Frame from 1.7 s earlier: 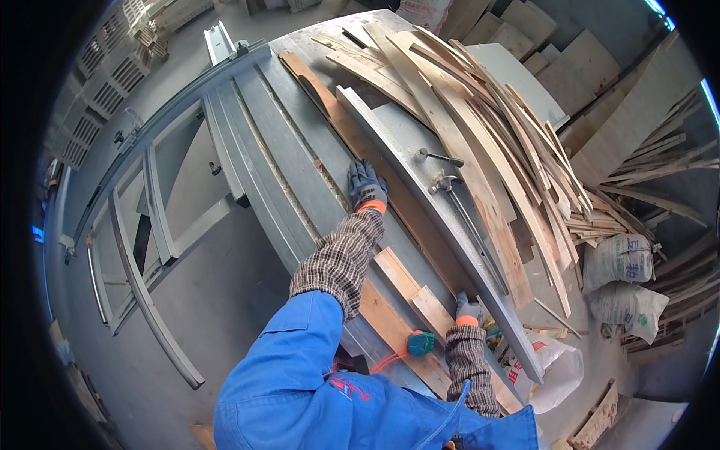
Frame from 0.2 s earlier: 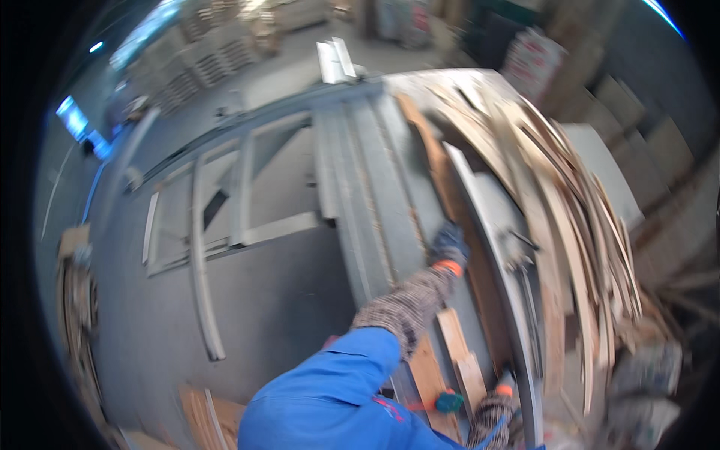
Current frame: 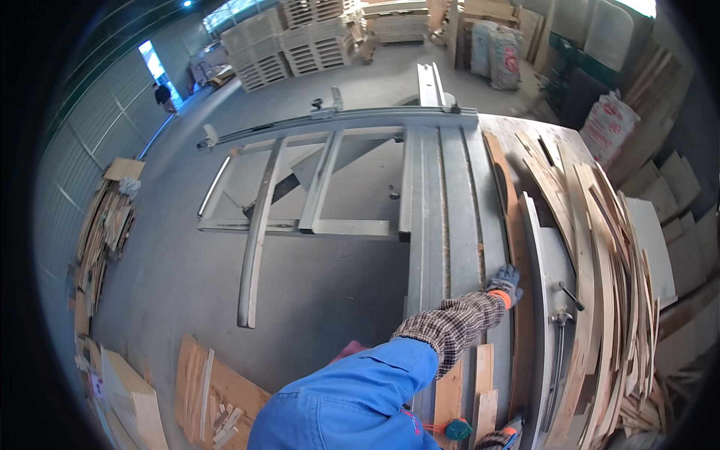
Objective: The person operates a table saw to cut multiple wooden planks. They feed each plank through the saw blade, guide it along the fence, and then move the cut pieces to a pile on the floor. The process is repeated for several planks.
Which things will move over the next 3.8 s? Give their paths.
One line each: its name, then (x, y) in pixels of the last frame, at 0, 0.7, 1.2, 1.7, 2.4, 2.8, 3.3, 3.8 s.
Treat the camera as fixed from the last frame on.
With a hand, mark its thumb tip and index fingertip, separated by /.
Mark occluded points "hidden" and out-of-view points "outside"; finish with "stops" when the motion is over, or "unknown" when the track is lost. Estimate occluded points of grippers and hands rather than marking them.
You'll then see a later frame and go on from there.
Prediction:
long reddish-brown plank: (521, 264) (533, 268) (528, 269) (517, 284) hidden hidden (523, 279) (529, 281)
small wood scrap: hidden hidden hidden (493, 133) (489, 124) (503, 67) outside hidden
left hand: (521, 291)/(516, 270) (403, 188)/(405, 183) (442, 128)/(446, 121) (483, 129)/(500, 128) (492, 120)/(492, 119) (483, 62)/(491, 63) outside/(615, 448) (525, 414)/(547, 396)
right hand: (527, 388)/(528, 395) (524, 418)/(527, 425) (526, 417)/(527, 427) (542, 439)/outside unknown

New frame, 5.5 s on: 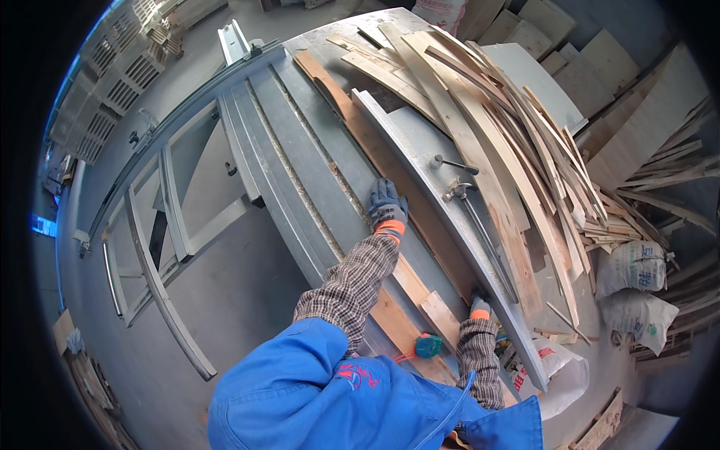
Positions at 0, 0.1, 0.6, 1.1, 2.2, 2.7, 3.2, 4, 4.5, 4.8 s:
long reddish-brown plank: (391, 171) (392, 164) (373, 152) (389, 156) (394, 163) (390, 165) (386, 159) (406, 187) (397, 176) (392, 167)
long pale wooden plank: (452, 332) (452, 332) (452, 332) (452, 332) (452, 332) (483, 367) (500, 339) (477, 347) (475, 346) (467, 341)
left hand: (403, 197)/(387, 180) (403, 192)/(387, 176) (378, 171)/(366, 156) (400, 200)/(390, 176) (394, 179)/(382, 156) (397, 203)/(396, 182) (407, 220)/(401, 198) (415, 226)/(410, 204) (418, 231)/(413, 208) (416, 225)/(410, 204)
right hand: (475, 287)/(477, 291) (472, 284)/(476, 290) (454, 260)/(460, 265) (450, 281)/(467, 279) (447, 267)/(455, 257) (472, 380)/(499, 364) (496, 376)/(516, 360) (491, 387)/(486, 389) (484, 384)/(478, 383) (474, 383)/(471, 377)

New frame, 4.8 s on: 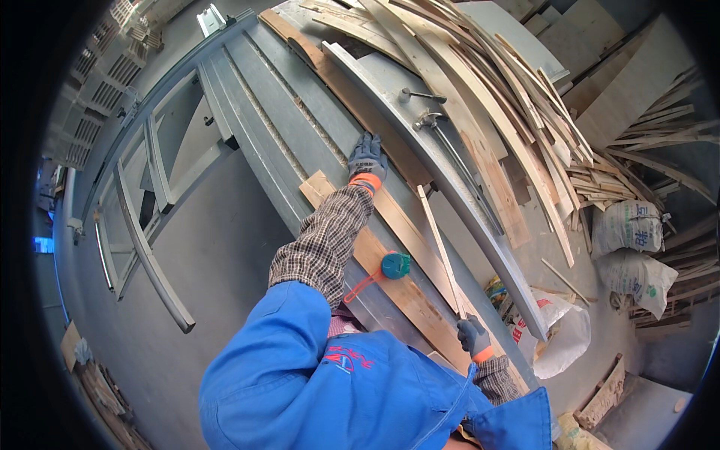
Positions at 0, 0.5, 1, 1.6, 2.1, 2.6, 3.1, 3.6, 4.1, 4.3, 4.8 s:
long reddish-brown plank: (351, 96) (345, 86) (334, 72) (325, 63) (324, 62) (312, 50) (314, 51) (311, 48) (313, 51) (309, 50) (298, 44)
long pale wooden plank: (452, 281) (441, 268) (420, 241) (418, 231) (390, 221) (359, 182) (344, 176) (339, 164) (336, 151) (334, 147) (364, 230)
left hand: (383, 155)/(375, 134) (374, 141)/(365, 122) (360, 129)/(356, 111) (279, 174)/(258, 172) (287, 179)/(264, 175) (294, 181)/(268, 177) (289, 181)/(263, 176) (286, 174)/(260, 170) (287, 170)/(262, 166) (283, 168)/(259, 164) (283, 174)/(263, 164)
right hand: (461, 323)/(459, 318) (448, 310)/(449, 305) (433, 271)/(432, 278) (436, 248)/(435, 256) (421, 242)/(421, 252) (400, 200)/(401, 212) (390, 190)/(394, 204) (385, 177)/(389, 193) (380, 168)/(383, 183) (370, 159)/(374, 176) (404, 272)/(429, 252)

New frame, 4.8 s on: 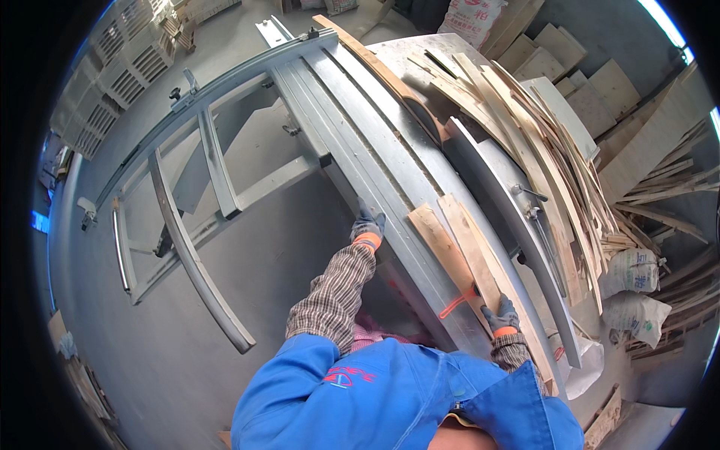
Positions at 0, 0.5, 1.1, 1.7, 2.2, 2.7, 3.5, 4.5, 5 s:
long reddish-brown plank: (391, 79) (391, 79) (386, 71) (381, 62) (377, 60) (377, 60) (377, 60) (372, 56) (395, 20)
long pale wooden plank: (486, 281) (469, 280) hidden hidden hidden (490, 332) stops
left hand: (381, 213)/(358, 198) (285, 222)/(275, 216) (269, 197)/(265, 192) (269, 193)/(267, 194) (268, 199)/(267, 197) (268, 191)/(267, 189) (283, 176)/(278, 174) (262, 190)/(261, 192) (266, 193)/(265, 198)
right hand: (483, 310)/(501, 295) (470, 284)/(493, 265) (367, 68)/(371, 64) (367, 64)/(374, 61) (368, 67)/(374, 65) (382, 45)/(384, 46) (614, 212)/(626, 218) (368, 67)/(383, 63) (399, 30)/(409, 26)

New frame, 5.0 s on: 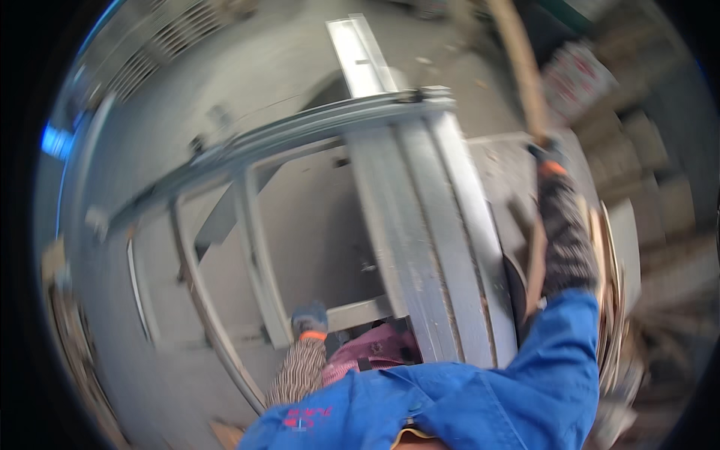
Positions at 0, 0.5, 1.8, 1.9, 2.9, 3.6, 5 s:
long reddish-brown plank: (540, 135) hidden outside outside outside hidden hidden
left hand: (320, 305)/(317, 306) (334, 289)/(313, 273) outside outside outside outside (453, 428)/(445, 424)

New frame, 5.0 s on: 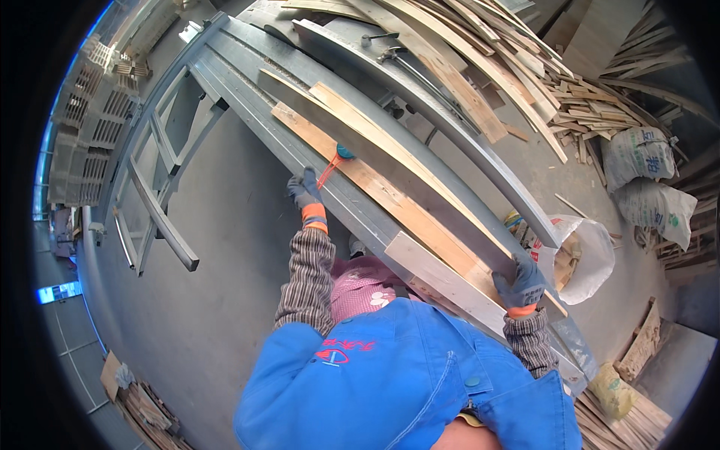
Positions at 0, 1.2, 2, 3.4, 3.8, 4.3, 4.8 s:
long pale wooden plank: (399, 169) (460, 157) (423, 135) (344, 68) (322, 51) (299, 44) (294, 41)
left hand: (308, 168)/(305, 174) (435, 140)/(440, 138) (400, 120)/(380, 118) (347, 121)/(343, 113) (278, 182)/(278, 176) (265, 190)/(264, 181) (273, 189)/(276, 180)
right hand: (499, 274)/(515, 257) (569, 282)/(566, 281) (531, 242)/(532, 238) (421, 118)/(424, 119) (402, 95)/(403, 99) (372, 78)/(373, 79) (359, 169)/(371, 151)

